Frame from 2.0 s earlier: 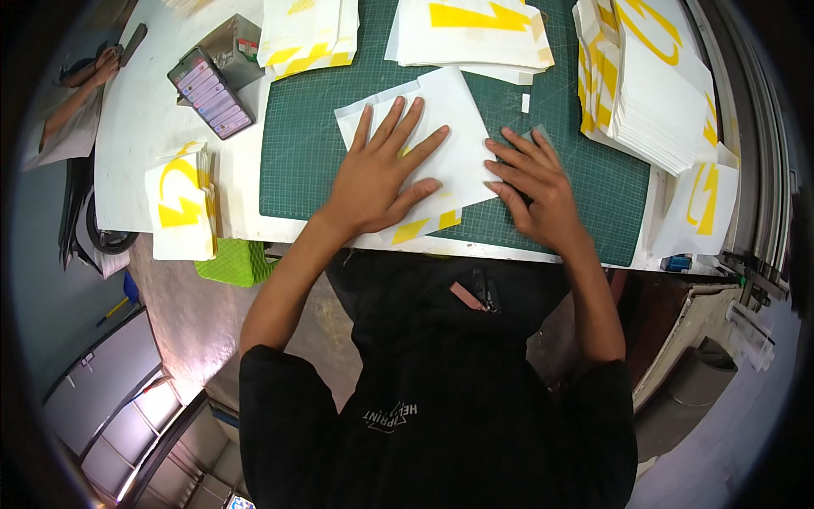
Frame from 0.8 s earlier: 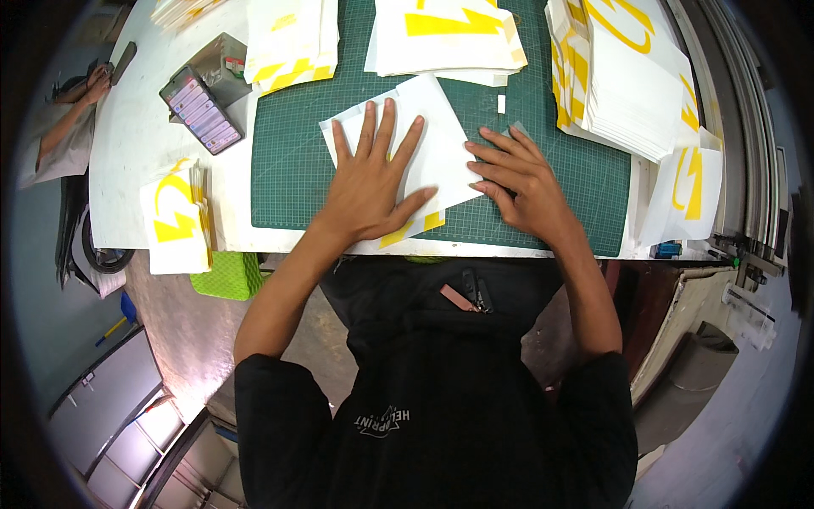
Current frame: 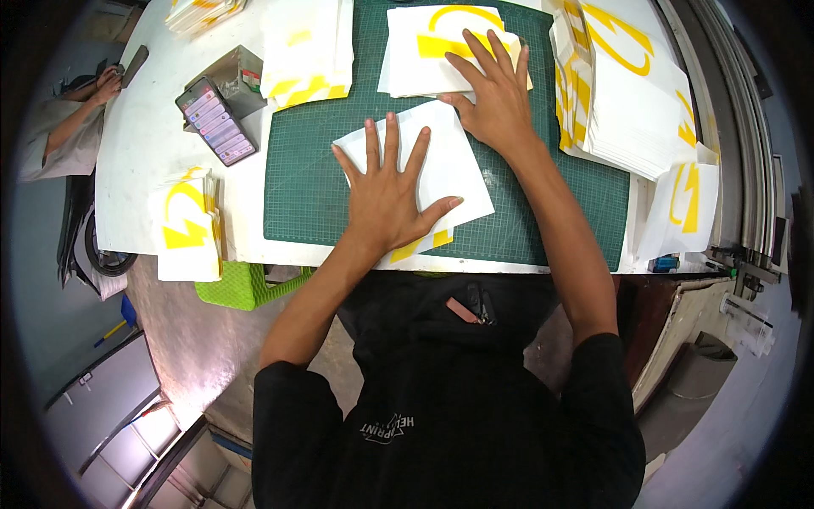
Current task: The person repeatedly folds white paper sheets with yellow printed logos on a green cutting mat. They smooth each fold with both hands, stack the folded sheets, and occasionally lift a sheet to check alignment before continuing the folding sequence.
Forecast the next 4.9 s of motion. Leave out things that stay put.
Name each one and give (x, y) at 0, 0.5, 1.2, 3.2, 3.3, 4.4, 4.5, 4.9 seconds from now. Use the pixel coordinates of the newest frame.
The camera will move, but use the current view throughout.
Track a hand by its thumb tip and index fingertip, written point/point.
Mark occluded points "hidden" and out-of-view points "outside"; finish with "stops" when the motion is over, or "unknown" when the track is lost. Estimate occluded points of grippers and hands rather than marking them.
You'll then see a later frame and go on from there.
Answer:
white paper bag with yellow logo: (417, 178) (427, 190) (447, 189) (446, 192) (446, 193) (445, 192) (447, 192) (436, 193)
left hand: (455, 201)/(423, 129) (398, 162)/(373, 128) (385, 192)/(370, 169) (424, 247)/(429, 225) (424, 248)/(429, 225) (465, 278)/(443, 222) (474, 281)/(457, 224) (473, 278)/(458, 222)
right hand: (447, 91)/(449, 58) (451, 242)/(465, 236) (503, 205)/(502, 194) (479, 245)/(477, 225) (479, 245)/(477, 225) (495, 245)/(495, 224) (494, 246)/(495, 223) (452, 180)/(447, 152)

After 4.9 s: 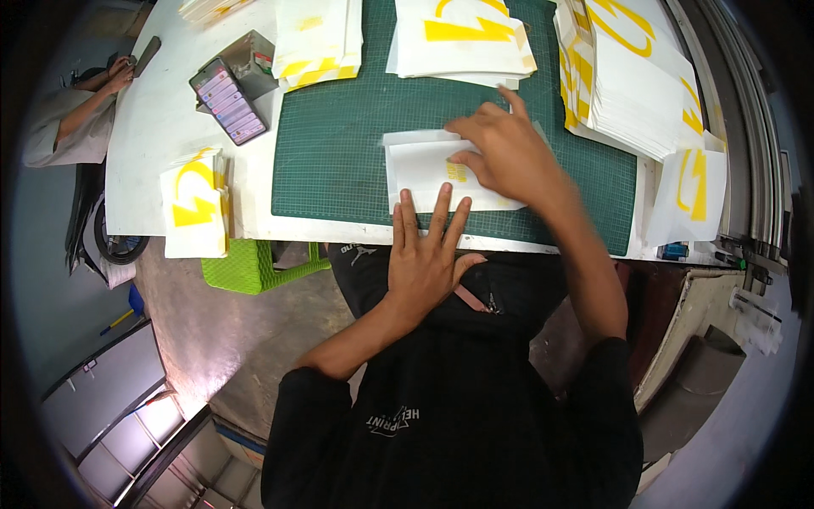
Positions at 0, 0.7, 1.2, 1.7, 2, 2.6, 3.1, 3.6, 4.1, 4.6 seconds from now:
clear plastic creasing strip: (542, 156) (542, 156) (542, 156) (542, 156) (542, 156) (542, 156) (526, 154) (436, 148) (441, 146) (495, 212)
left hand: (481, 259)/(467, 201) (476, 255)/(461, 207) (472, 247)/(462, 204) (449, 195)/(451, 157) (451, 192)/(439, 138) (412, 175)/(423, 135) (458, 187)/(448, 129) (466, 192)/(403, 122) (460, 185)/(404, 121) (425, 175)/(390, 127)
right hand: (460, 158)/(456, 131) (435, 221)/(454, 166) (461, 190)/(475, 146) (468, 182)/(472, 144) (469, 184)/(472, 145) (473, 203)/(484, 185) (526, 170)/(547, 158) (457, 166)/(455, 146) (480, 160)/(465, 146) (515, 233)/(509, 221)

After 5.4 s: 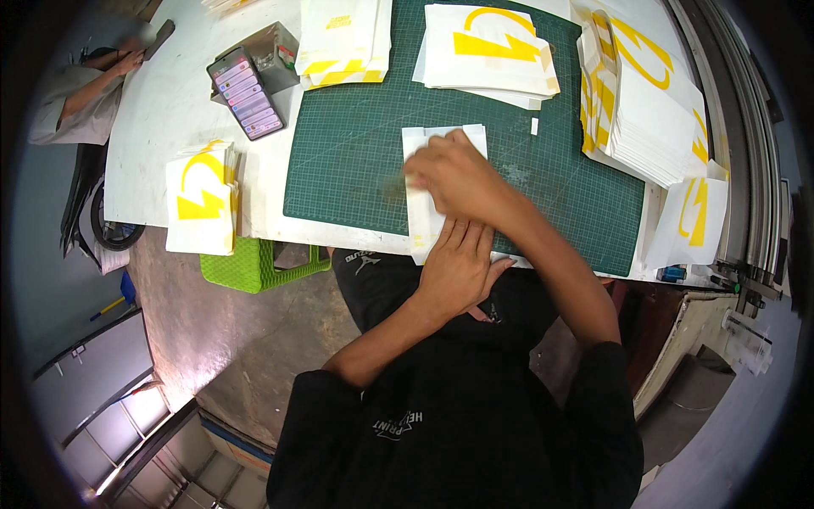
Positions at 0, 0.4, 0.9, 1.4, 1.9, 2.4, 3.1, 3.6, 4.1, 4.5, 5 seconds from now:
white paper bag with yellow logo: (443, 195) (447, 183) (451, 193) (449, 194) (449, 204) (484, 292) (483, 236) (480, 240) (482, 245) (479, 245) (476, 251)
clear plastic creasing strip: (399, 187) (502, 101) (411, 265) (557, 192) (562, 187) stops
left hand: (507, 264)/(491, 217) (481, 233)/(475, 191) (412, 141)/(425, 136) (392, 183)/(387, 169) (413, 258)/(436, 228) (457, 242)/(459, 208) (459, 216)/(460, 199) (442, 213)/(449, 195) (435, 213)/(448, 195) (474, 225)/(474, 221) (464, 217)/(463, 217)
right hand: (418, 175)/(416, 169) (511, 117)/(513, 109) (438, 269)/(431, 259) (524, 209)/(539, 187) (481, 267)/(476, 238) (522, 242)/(517, 223) (522, 222)/(520, 203) (519, 217)/(522, 189) (518, 220)/(520, 192) (507, 225)/(508, 196) (501, 229)/(498, 210)

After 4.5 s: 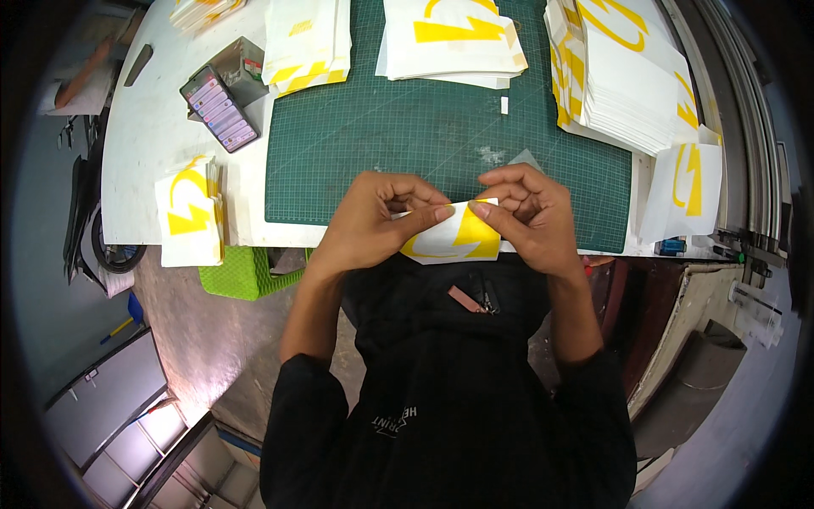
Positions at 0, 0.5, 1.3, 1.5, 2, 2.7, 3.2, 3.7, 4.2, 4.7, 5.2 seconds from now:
white paper bag with yellow logo: (453, 233) (451, 239) (453, 245) (467, 234) (438, 240) (410, 238) (450, 234) (442, 234) (445, 230) (442, 185) (440, 184)
left hand: (445, 213)/(446, 209) (435, 206)/(435, 206) (447, 216)/(444, 218) (423, 214)/(423, 217) (406, 207)/(411, 207) (383, 197)/(387, 197) (419, 208)/(420, 201) (419, 228)/(421, 214) (419, 272)/(416, 267) (417, 284)/(400, 285) (416, 287)/(380, 287)
right hand: (479, 209)/(478, 180) (474, 214)/(470, 196) (466, 209)/(462, 212) (489, 195)/(484, 200) (481, 231)/(477, 229) (510, 248)/(501, 234) (476, 209)/(469, 206) (489, 233)/(481, 223) (498, 274)/(499, 273) (489, 282)/(490, 280) (489, 285)/(500, 284)

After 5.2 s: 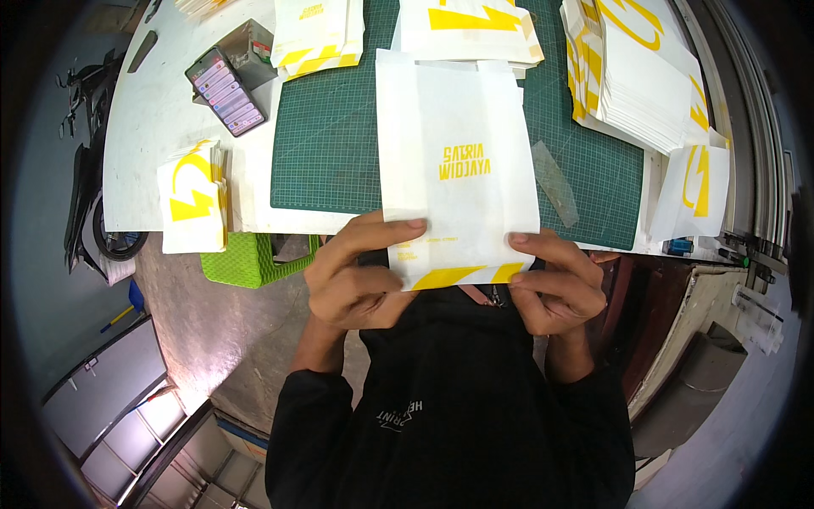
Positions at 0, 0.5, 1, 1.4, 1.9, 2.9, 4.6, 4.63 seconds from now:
white paper bag with yellow logo: (455, 172) (454, 173) (458, 177) (480, 256) (471, 249) (417, 192) (306, 17) (306, 17)
left hand: (428, 278)/(392, 277) (426, 280)/(374, 270) (422, 273)/(408, 268) (439, 242)/(431, 223) (440, 226)/(433, 206) (362, 175)/(361, 175) (372, 165)/(355, 142) (372, 165)/(355, 142)
right hand: (502, 277)/(514, 277) (506, 275)/(524, 277) (519, 267)/(535, 264) (535, 233)/(544, 208) (520, 229)/(519, 198) (489, 191)/(489, 167) (483, 79)/(493, 75) (481, 80)/(494, 76)

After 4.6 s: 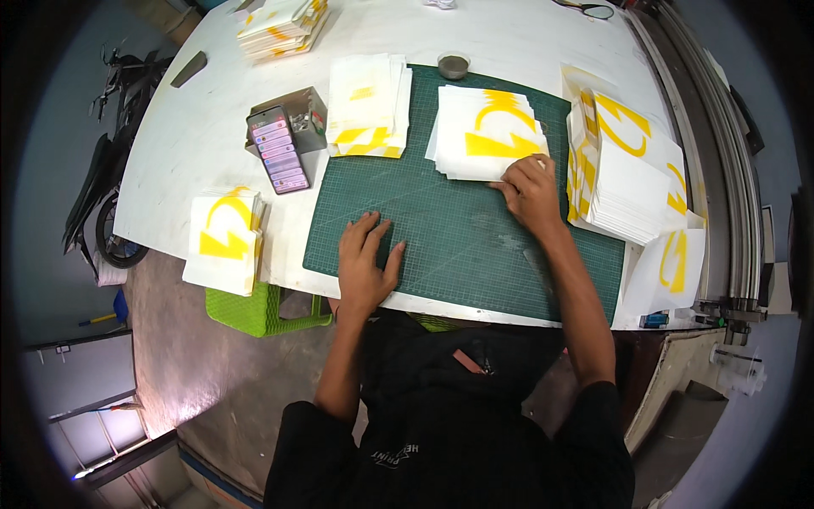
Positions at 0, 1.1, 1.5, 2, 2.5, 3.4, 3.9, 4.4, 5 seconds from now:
white paper bag with yellow logo: (491, 134) (595, 145) (478, 241) (449, 235) (453, 232) (479, 255) (476, 259) (497, 300) (485, 298)
left hand: (398, 246)/(387, 224) (490, 192)/(481, 164) (456, 251)/(450, 229) (426, 247)/(416, 234) (433, 253)/(414, 238) (418, 256)/(418, 259) (408, 246)/(415, 251) (439, 282)/(444, 282) (425, 267)/(440, 259)
right hand: (497, 183)/(508, 180) (606, 181)/(613, 183) (524, 236)/(529, 234) (496, 289)/(501, 266) (486, 298)/(502, 265) (566, 327)/(511, 270) (564, 347)/(510, 275) (540, 318)/(503, 274) (518, 295)/(480, 272)

